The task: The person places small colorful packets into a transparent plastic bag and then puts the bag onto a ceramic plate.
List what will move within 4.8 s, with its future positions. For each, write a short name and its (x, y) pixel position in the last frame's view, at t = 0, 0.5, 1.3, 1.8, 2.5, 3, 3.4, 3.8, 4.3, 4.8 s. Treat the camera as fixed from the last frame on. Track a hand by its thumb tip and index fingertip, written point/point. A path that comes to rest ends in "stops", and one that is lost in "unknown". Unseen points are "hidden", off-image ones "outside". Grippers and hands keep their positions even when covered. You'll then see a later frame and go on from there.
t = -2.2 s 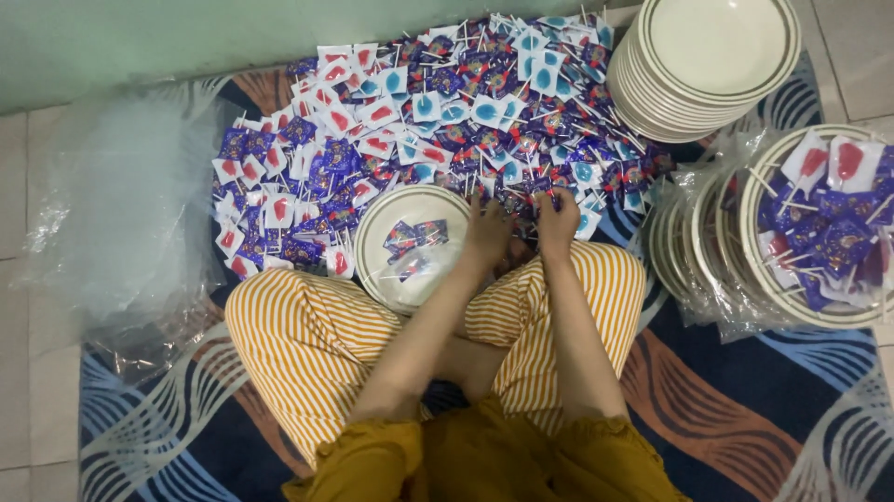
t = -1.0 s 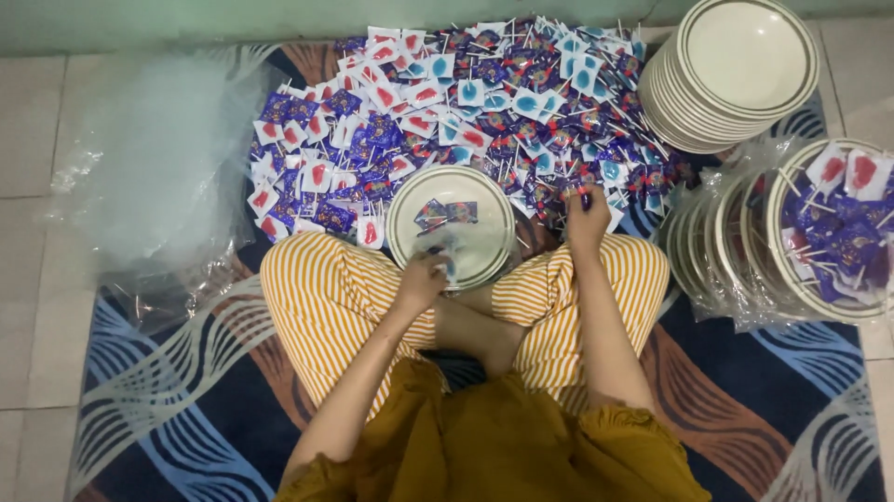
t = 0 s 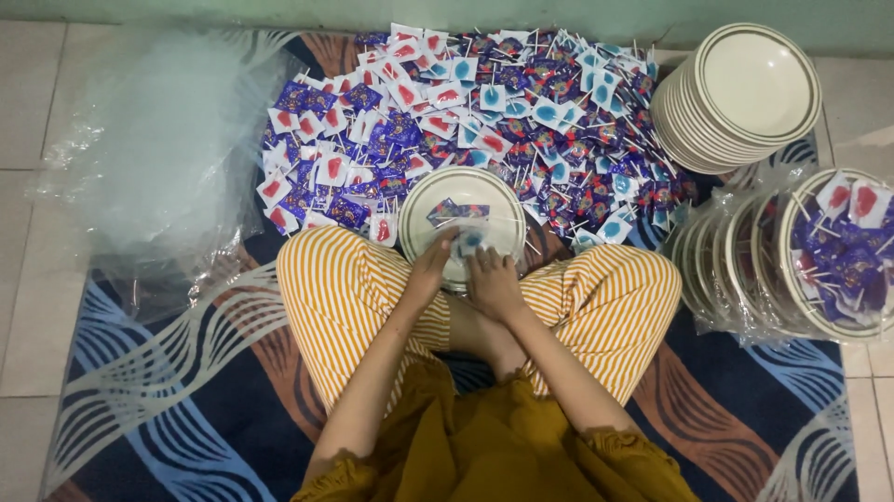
blue lollipop packet: hidden hidden hidden hidden (502, 151) (508, 150) (478, 161) (468, 202) (455, 256) hidden
blue lollipop packet: hidden hidden hidden hidden hidden (586, 198) (574, 205) (560, 215) stops
left hand: (447, 239)/(458, 228) (442, 233)/(463, 237) (455, 232)/(474, 231) (452, 232)/(471, 231) (471, 249)/(484, 246) (523, 175)/(526, 166) (502, 182)/(499, 168) (481, 286)/(478, 280) (496, 282)/(484, 268) (500, 250)/(472, 248)
right hand: (470, 281)/(468, 257) (478, 276)/(469, 274) (456, 147)/(448, 140) (477, 149)/(460, 129) (559, 139)/(560, 136) (597, 188)/(595, 192) (566, 195)/(570, 187) (562, 203)/(561, 194) (557, 209)/(559, 199) (552, 214)/(553, 206)

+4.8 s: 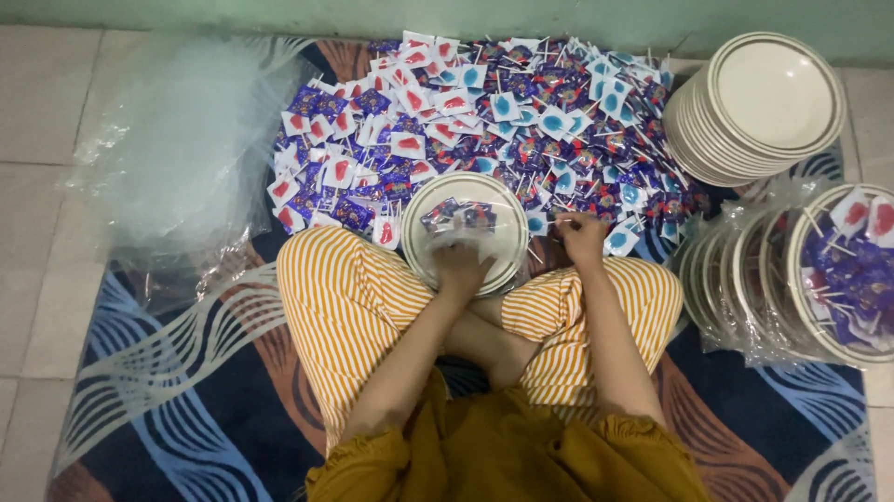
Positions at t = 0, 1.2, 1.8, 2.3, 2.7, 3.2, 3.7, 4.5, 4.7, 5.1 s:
blue lollipop packet: (562, 227) (483, 250) hidden hidden hidden hidden hidden hidden hidden hidden
blue lollipop packet: hidden hidden hidden hidden (604, 199) (446, 203) (436, 232) (478, 242) (479, 242) hidden
blue lollipop packet: hidden hidden hidden hidden (596, 212) (451, 213) (535, 218) (542, 242) (540, 242) (509, 273)
left hand: (499, 256)/(472, 253) (409, 188)/(416, 188) (409, 188)/(419, 190) (412, 190)/(421, 189) (412, 192)/(421, 192) (449, 218)/(444, 205) (443, 241)/(440, 222) (475, 273)/(474, 254) (495, 281)/(485, 255) (468, 272)/(463, 248)
right hand: (555, 221)/(556, 214) (475, 283)/(475, 268) (546, 214)/(535, 205) (564, 227)/(586, 202) (599, 203)/(610, 185) (446, 208)/(456, 187) (540, 215)/(554, 203) (552, 237)/(559, 232) (550, 236)/(553, 233) (513, 267)/(516, 258)

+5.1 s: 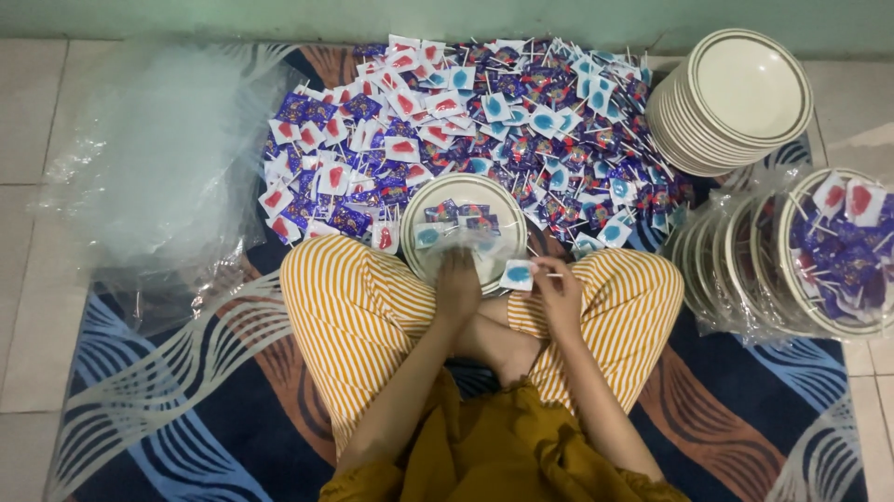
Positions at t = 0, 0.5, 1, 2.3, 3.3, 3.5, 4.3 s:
blue lollipop packet: (518, 275) (469, 265) hidden hidden hidden hidden hidden
blue lollipop packet: hidden hidden hidden hidden (617, 217) (569, 230) (552, 260)
left hand: (472, 275)/(465, 252) (454, 260)/(459, 244) (453, 256)/(452, 241) (465, 258)/(466, 245) (463, 262)/(466, 247) (479, 264)/(476, 247) (487, 271)/(489, 268)
right hand: (523, 269)/(525, 260) (482, 286)/(477, 275) (470, 260)/(467, 255) (581, 247)/(592, 218) (618, 197)/(645, 183) (571, 244)/(567, 209) (553, 244)/(561, 227)

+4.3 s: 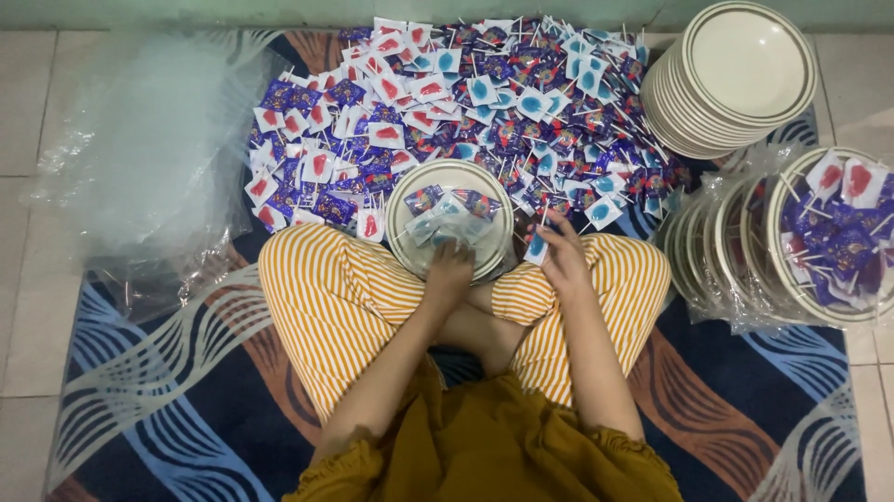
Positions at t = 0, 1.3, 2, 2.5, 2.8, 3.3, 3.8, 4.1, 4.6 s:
blue lollipop packet: (538, 247) (454, 238) stops
blue lollipop packet: hidden hidden hidden hidden hidden (568, 192) (546, 203) (458, 254) hidden
purple lollipop packet: hidden hidden hidden hidden (574, 191) (609, 179) (609, 173) (580, 174) (569, 191)
left hand: (471, 258)/(474, 255) (376, 195)/(382, 184) (384, 194)/(389, 182) (390, 202)/(397, 191) (434, 202)/(439, 192) (566, 235)/(586, 226) (538, 205)/(542, 190) (449, 256)/(457, 253) (463, 263)/(468, 257)
right hand: (538, 230)/(548, 212) (464, 245)/(464, 241) (555, 212)/(549, 206) (526, 226)/(524, 221) (564, 200)/(562, 192) (613, 186)/(623, 189) (614, 183)/(621, 185) (583, 186)/(602, 174) (575, 199)/(590, 182)

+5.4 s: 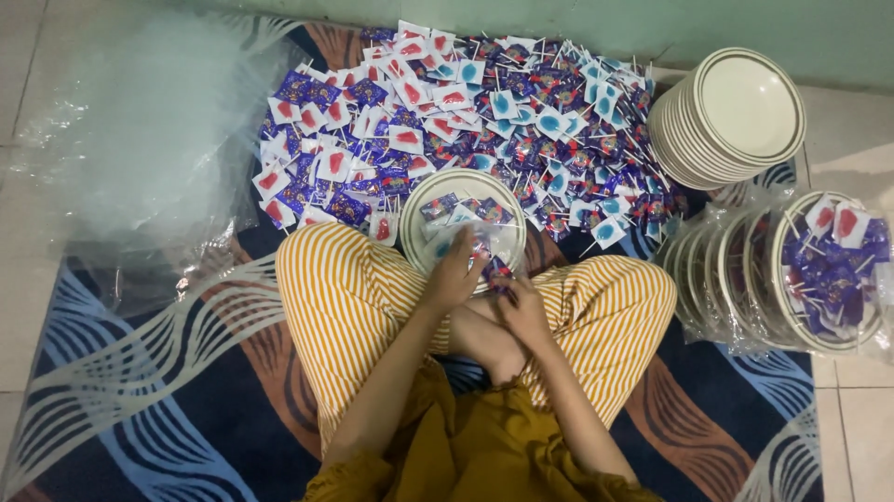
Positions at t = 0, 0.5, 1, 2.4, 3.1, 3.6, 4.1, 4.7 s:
cream ceramic plate: (462, 230) (462, 230) (462, 230) (472, 226) (470, 227) (475, 210) stops
transparent plastic bag: (468, 245) (468, 244) (469, 247) (475, 242) (472, 245) (475, 228) stops
purple lollipop packet: (496, 272) (492, 253) (478, 261) hidden hidden hidden (481, 232) (481, 232)
red lollipop packet: hidden hidden hidden hidden hidden hidden (623, 191) (577, 139)
left hand: (487, 254)/(472, 228) (492, 269)/(487, 249) (494, 272)/(467, 261) (463, 277)/(463, 268) (458, 283)/(468, 265) (488, 264)/(487, 229) (479, 278)/(481, 267) (487, 274)/(489, 266)
right hand: (501, 296)/(493, 280) (474, 284)/(492, 255) (474, 289)/(484, 267) (514, 270)/(519, 255) (508, 278)/(514, 262) (509, 271)/(498, 266) (618, 197)/(616, 180) (582, 144)/(585, 136)

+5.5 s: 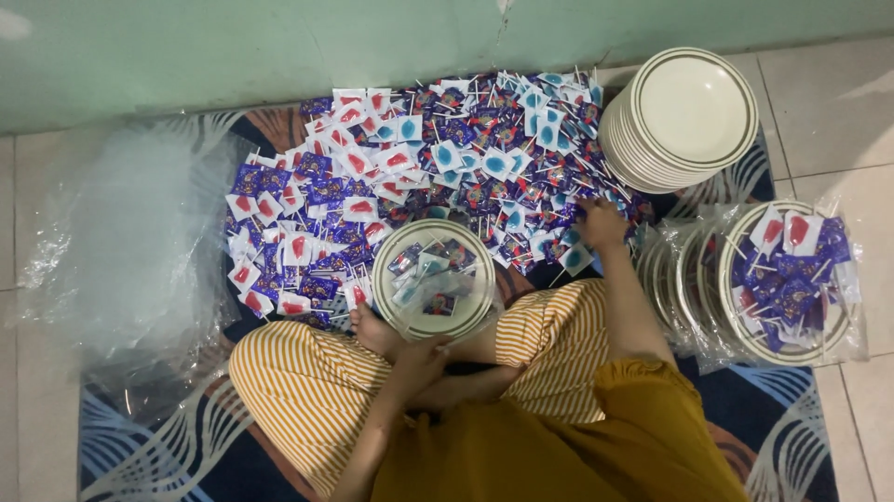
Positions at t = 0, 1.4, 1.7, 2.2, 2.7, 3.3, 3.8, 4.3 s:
red lollipop packet: hidden hidden hidden (436, 271) (288, 246) (293, 254) stops
purple lollipop packet: hidden hidden hidden hidden hidden (581, 239) (505, 320) (507, 324)
blue lollipop packet: hidden hidden hidden hidden hidden hidden (483, 341) (438, 305)
left hand: (448, 350)/(453, 337) (334, 254)/(320, 249) (344, 257)/(315, 237) (438, 259)/(441, 243) (306, 241)/(289, 227) (395, 300)/(394, 282) (468, 347)/(466, 319) (446, 329)/(440, 317)
right hand: (577, 219)/(576, 204) (566, 231)/(567, 214) (571, 237)/(575, 210) (452, 306)/(437, 288) (576, 253)/(590, 231) (560, 248)/(576, 237) (484, 337)/(494, 315) (506, 324)/(513, 310)

